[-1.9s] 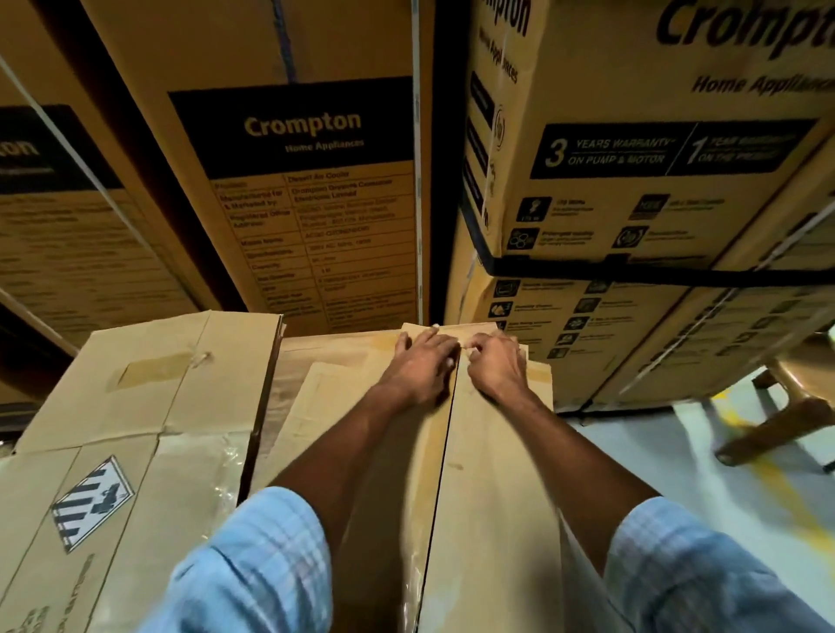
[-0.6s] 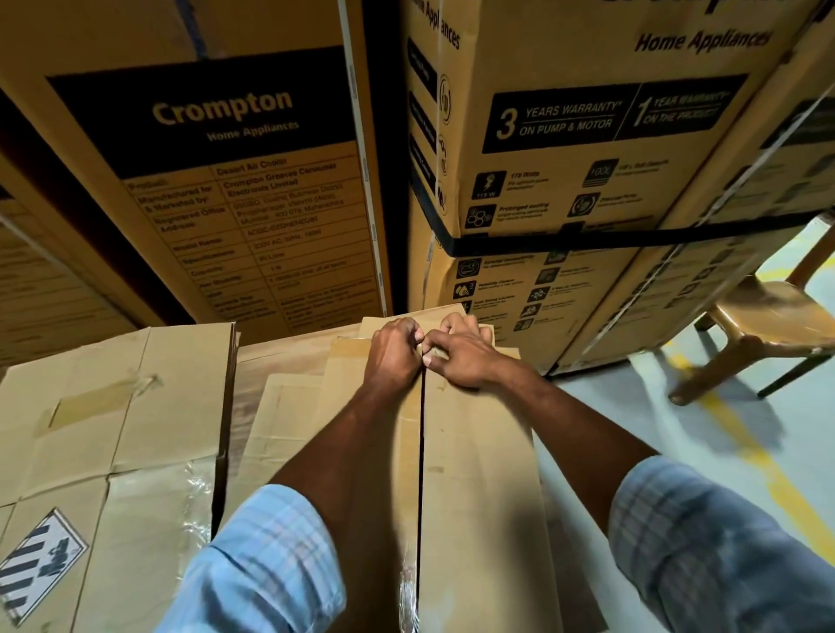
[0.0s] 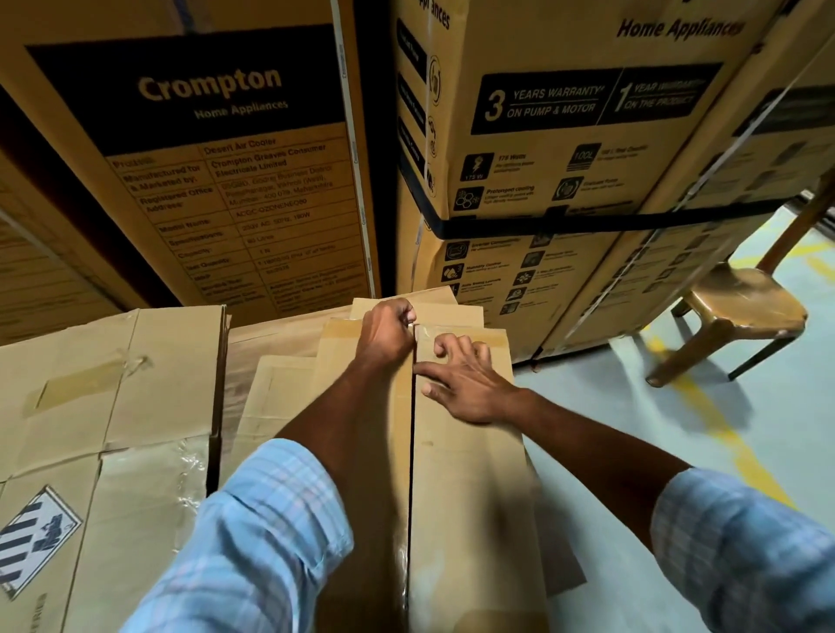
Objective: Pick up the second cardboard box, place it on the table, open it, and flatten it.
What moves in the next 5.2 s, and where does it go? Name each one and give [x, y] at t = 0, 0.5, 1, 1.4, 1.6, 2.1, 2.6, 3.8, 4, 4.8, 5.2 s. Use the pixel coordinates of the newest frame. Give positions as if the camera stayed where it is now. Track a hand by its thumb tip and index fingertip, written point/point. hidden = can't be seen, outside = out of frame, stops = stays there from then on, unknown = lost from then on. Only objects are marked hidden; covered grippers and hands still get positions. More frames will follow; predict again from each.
tan cardboard box with brown-taped flap edges: [415, 470] [416, 470] [406, 480] [410, 490] [411, 490] [413, 502] [408, 504] [405, 517] [405, 523] stops
left hand: [395, 329]/[406, 330] [410, 334]/[416, 319] [419, 414]/[387, 378] [419, 412]/[387, 375] [417, 408]/[386, 374] [413, 511]/[387, 446] [405, 512]/[383, 453] [401, 539]/[378, 472] stops
right hand: [420, 381]/[411, 365] [406, 423]/[412, 417] [406, 459]/[417, 465] [391, 564]/[406, 553] [403, 587]/[404, 571] [393, 601]/[405, 583] [402, 606]/[402, 615] [392, 607]/[409, 555] outside/[397, 630] outside outside

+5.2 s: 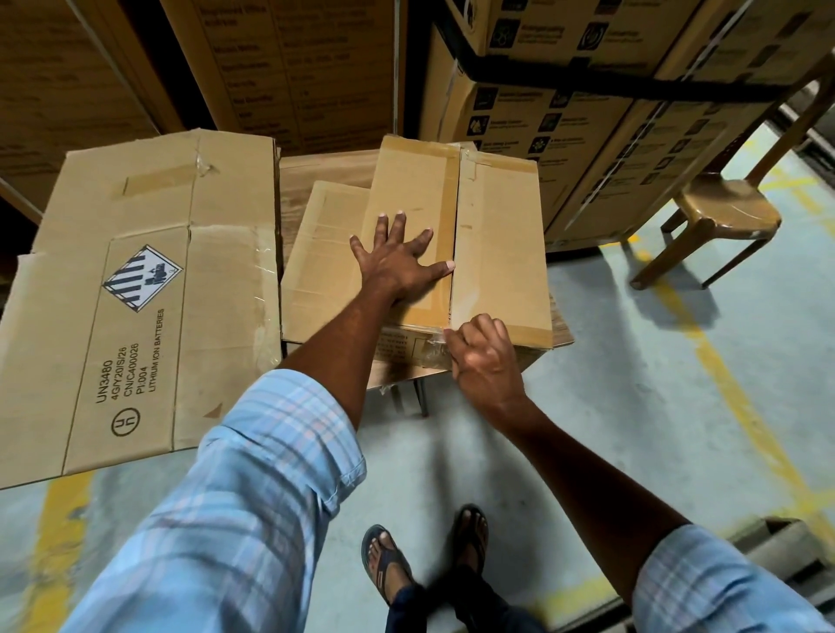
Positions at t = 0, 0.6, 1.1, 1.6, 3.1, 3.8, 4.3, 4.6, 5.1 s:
tan cardboard box with brown-taped flap edges: [455, 248] [455, 251] [457, 249] [464, 224] [457, 238] [461, 205] [438, 67] [406, 97] [300, 199]
left hand: [452, 262]/[428, 230] [452, 261]/[427, 228] [462, 273]/[416, 223] [351, 188]/[333, 181] [399, 230]/[383, 164] [350, 56]/[357, 48] outside [115, 45]/[132, 65] [192, 254]/[197, 256]
right hand: [458, 343]/[456, 328] [439, 444]/[444, 434] [453, 309]/[481, 257] [615, 162]/[617, 135] [533, 265]/[574, 229] [571, 233]/[580, 242] [590, 51]/[582, 103] [600, 53]/[609, 38] [392, 180]/[400, 177]

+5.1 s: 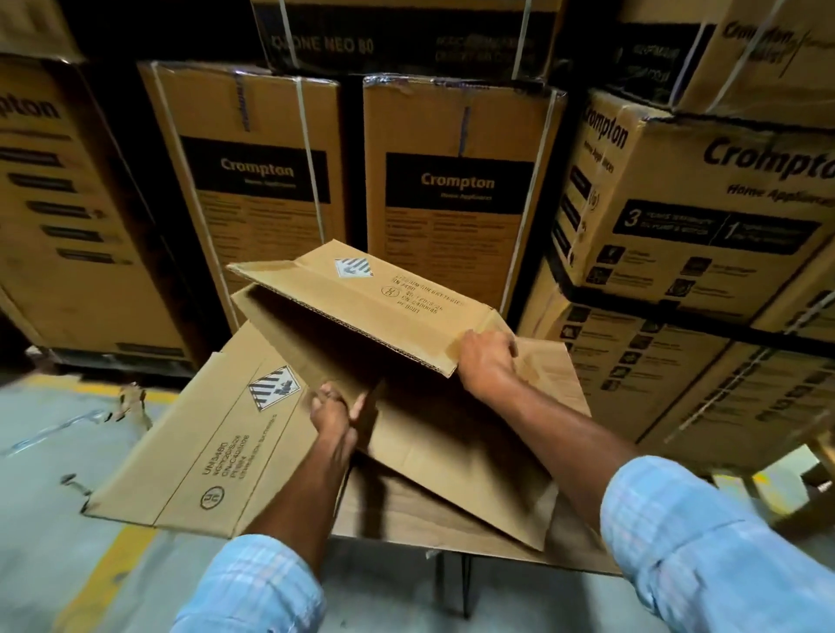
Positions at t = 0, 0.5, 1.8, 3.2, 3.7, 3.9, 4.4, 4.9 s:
tan cardboard box with brown-taped flap edges: [411, 365] [393, 404] [415, 383] [227, 377] [218, 386] [226, 388] [248, 379] [279, 421]
left hand: [327, 384]/[329, 385] [294, 433]/[321, 435] [353, 396]/[326, 406] [176, 408]/[180, 393] [172, 425]/[163, 420] [162, 423]/[140, 449] [186, 430]/[164, 435] [576, 536]/[567, 515]
right hand: [481, 369]/[488, 368] [409, 481]/[429, 447] [535, 427]/[524, 435] [391, 431]/[369, 457] [317, 491]/[332, 509] [293, 482]/[337, 500] [344, 459]/[386, 471] [611, 603]/[619, 612]

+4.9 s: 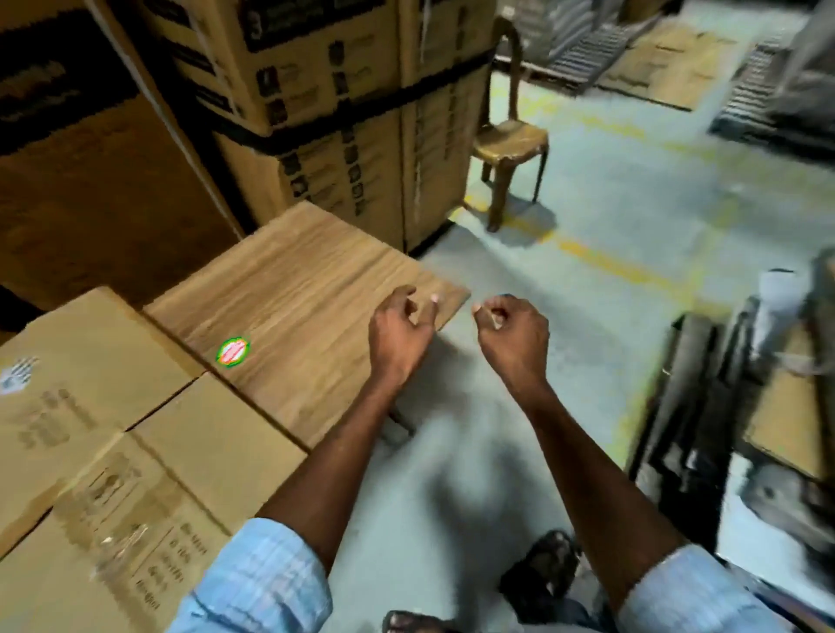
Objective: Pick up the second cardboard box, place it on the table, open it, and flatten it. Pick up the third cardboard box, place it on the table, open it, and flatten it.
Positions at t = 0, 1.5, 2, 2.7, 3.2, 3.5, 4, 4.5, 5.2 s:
brown cardboard box with pale taped seam: hidden outside outside outside [587, 290] [413, 235] [272, 255] [273, 264] [290, 256]
left hand: [433, 298]/[418, 295] outside outside unknown
right hand: [476, 308]/[482, 310] outside outside outside [743, 328]/[764, 347] [501, 216]/[548, 195] [301, 221]/[326, 186] [310, 246]/[320, 227] [251, 219]/[250, 230]

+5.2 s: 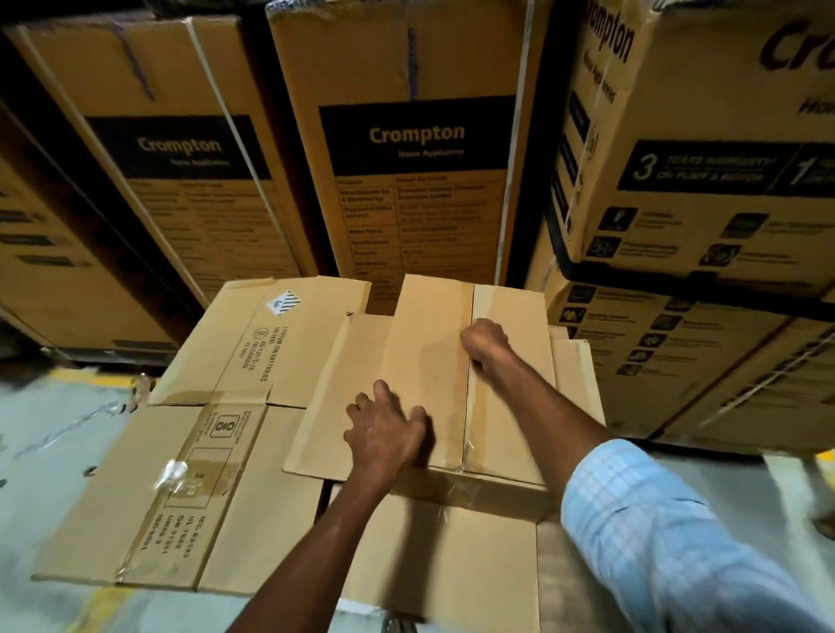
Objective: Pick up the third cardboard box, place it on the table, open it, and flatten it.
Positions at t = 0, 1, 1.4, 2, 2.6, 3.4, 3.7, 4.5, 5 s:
brown cardboard box with pale taped seam: [463, 398] [452, 387] [455, 383] [459, 384] [469, 393] [476, 394] [474, 393] [473, 395] [476, 410]
left hand: [418, 406]/[388, 400] [432, 401]/[405, 377] [434, 402]/[411, 381] [432, 390]/[412, 368] [433, 390]/[413, 370] [486, 382]/[425, 338] [491, 379]/[426, 337] [481, 376]/[434, 345] [476, 392]/[445, 364]
right hand: [468, 335]/[465, 338] [452, 306]/[471, 327] [443, 327]/[463, 333] [457, 341]/[473, 362] [466, 422]/[473, 432] [489, 419]/[473, 405] [482, 416]/[472, 410] [477, 429]/[480, 420] [485, 496]/[487, 496]

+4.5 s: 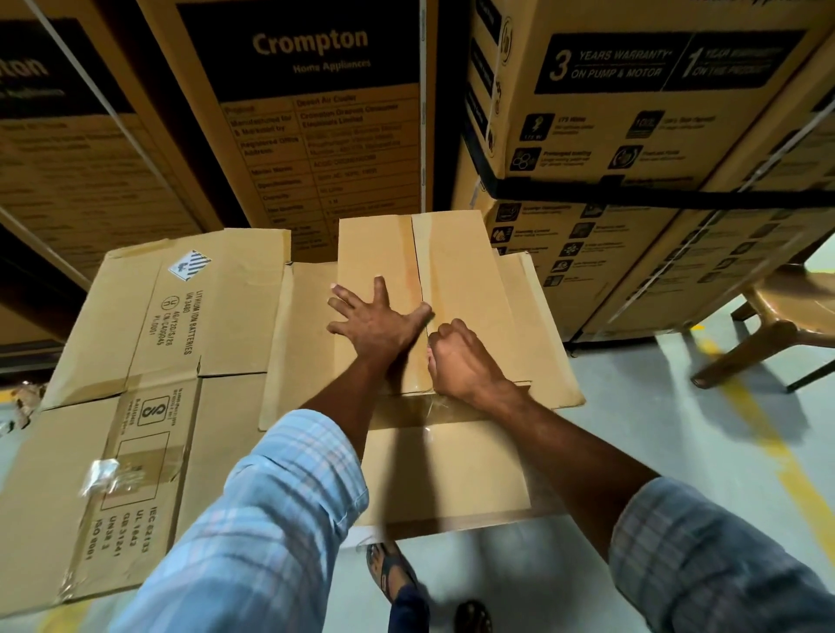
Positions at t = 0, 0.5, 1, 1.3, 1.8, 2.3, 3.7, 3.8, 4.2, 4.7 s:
brown cardboard box with pale taped seam: [424, 324] [431, 337] [430, 335] [428, 335] [427, 334] [431, 338] [437, 341] stops
left hand: [428, 304]/[375, 282] [427, 320]/[390, 299] [422, 339]/[389, 299] [423, 335]/[391, 298] [436, 326]/[365, 288] [438, 325]/[370, 292] [453, 373]/[372, 315] [454, 386]/[376, 323] [447, 380]/[423, 371] [424, 377]/[425, 368]
right hand: [433, 355]/[434, 346] [453, 412]/[454, 412] [448, 487]/[449, 476] [438, 363]/[433, 359] [425, 337]/[433, 343] [439, 392]/[434, 404] [440, 414]/[438, 416] [446, 421]/[438, 415] [452, 413]/[446, 414] [440, 420]/[446, 416]

